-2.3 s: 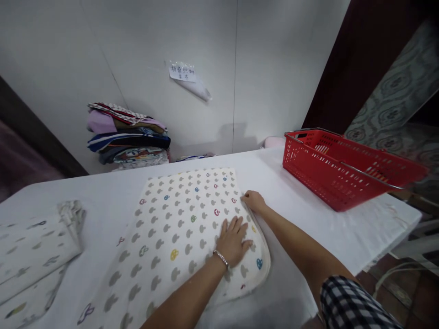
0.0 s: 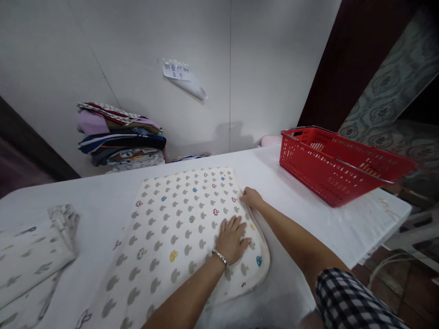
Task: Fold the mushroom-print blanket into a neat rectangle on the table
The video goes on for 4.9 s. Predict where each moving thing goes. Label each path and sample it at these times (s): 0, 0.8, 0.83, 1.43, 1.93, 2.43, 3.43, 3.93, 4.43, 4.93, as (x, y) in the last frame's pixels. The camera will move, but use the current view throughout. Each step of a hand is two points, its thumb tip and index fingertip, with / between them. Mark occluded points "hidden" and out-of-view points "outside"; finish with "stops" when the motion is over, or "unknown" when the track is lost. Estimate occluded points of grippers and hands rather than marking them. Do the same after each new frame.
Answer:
white mushroom-print blanket: (183, 225) (188, 227) (187, 227) (190, 226) (192, 226) (192, 226) (182, 228) (182, 240) stops
left hand: (249, 239)/(247, 225) (201, 216)/(198, 208) (201, 216)/(198, 207) (201, 216)/(198, 208) (201, 216)/(198, 208) (201, 217)/(198, 208) (204, 216)/(201, 208) (260, 258)/(258, 259) (259, 231)/(255, 232) (257, 231)/(258, 235)
right hand: (243, 198)/(243, 196) (236, 186)/(238, 182) (235, 185)/(238, 181) (232, 177)/(235, 174) (231, 171)/(234, 167) (229, 171)/(230, 166) (243, 236)/(242, 217) (273, 246)/(269, 236) (261, 226)/(257, 223) (262, 228)/(259, 231)

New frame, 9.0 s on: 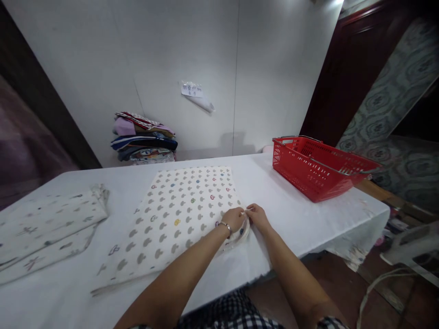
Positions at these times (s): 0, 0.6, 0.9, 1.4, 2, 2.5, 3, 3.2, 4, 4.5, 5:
left hand: (244, 215)/(245, 214) (242, 242)/(243, 239) (242, 240)/(244, 238) (241, 241)/(248, 230) (247, 231)/(244, 235) (244, 229)/(244, 236) (251, 235)/(246, 234) (245, 233)/(243, 233) (245, 229)/(243, 235) (245, 234)/(247, 233) (247, 241)/(249, 234)
right hand: (247, 212)/(247, 210) (245, 212)/(247, 209) (244, 219)/(246, 211) (244, 219)/(246, 210) (250, 224)/(253, 230) (250, 228)/(252, 231) (250, 227)/(252, 232) (251, 229)/(253, 233) (249, 228)/(250, 232) (252, 229)/(253, 232) (247, 226)/(251, 232)

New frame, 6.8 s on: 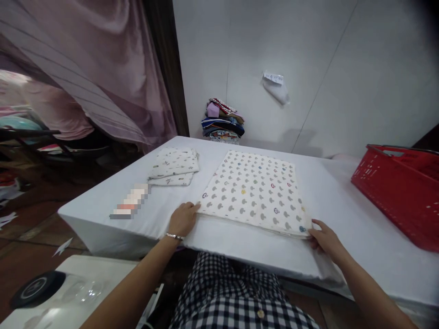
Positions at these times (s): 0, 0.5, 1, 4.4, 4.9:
white mushroom-print blanket: (256, 188) (255, 188) (252, 187) (262, 177) (266, 177)
left hand: (194, 213)/(200, 206) (201, 205)/(197, 205) (196, 203)/(191, 201) (261, 208)/(263, 198) (254, 206)/(256, 207)
right hand: (310, 230)/(309, 221) (308, 230)/(301, 228) (307, 234)/(300, 232) (309, 176)/(316, 178) (314, 178)/(316, 180)

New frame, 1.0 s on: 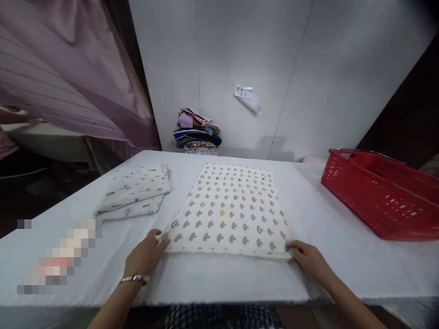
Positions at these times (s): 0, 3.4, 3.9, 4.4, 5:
white mushroom-print blanket: (233, 205) (243, 190) (247, 189) (249, 195) (250, 217)
left hand: (166, 238)/(160, 235) (245, 229)/(245, 216) (237, 226)/(239, 228) (221, 237)/(222, 239) (187, 265)/(192, 267)
right hand: (293, 249)/(286, 247) (287, 182)/(293, 183) (291, 184)/(293, 185) (303, 199)/(305, 200) (318, 247)/(317, 238)

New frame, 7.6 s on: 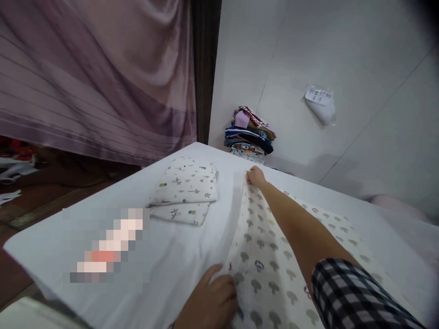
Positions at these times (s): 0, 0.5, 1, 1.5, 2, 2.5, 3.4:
white mushroom-print blanket: (298, 251) (293, 249) (319, 272) (310, 272) (317, 272) (312, 267) (312, 269)
left hand: (237, 306)/(235, 312) (217, 292)/(227, 294) (216, 281)/(227, 283) (216, 278)/(218, 270) (223, 286)/(217, 269) (221, 270)/(219, 257) (218, 282)/(219, 270)
right hand: (248, 174)/(247, 173) (246, 184)/(249, 176) (280, 316)/(270, 287) outside outside outside outside

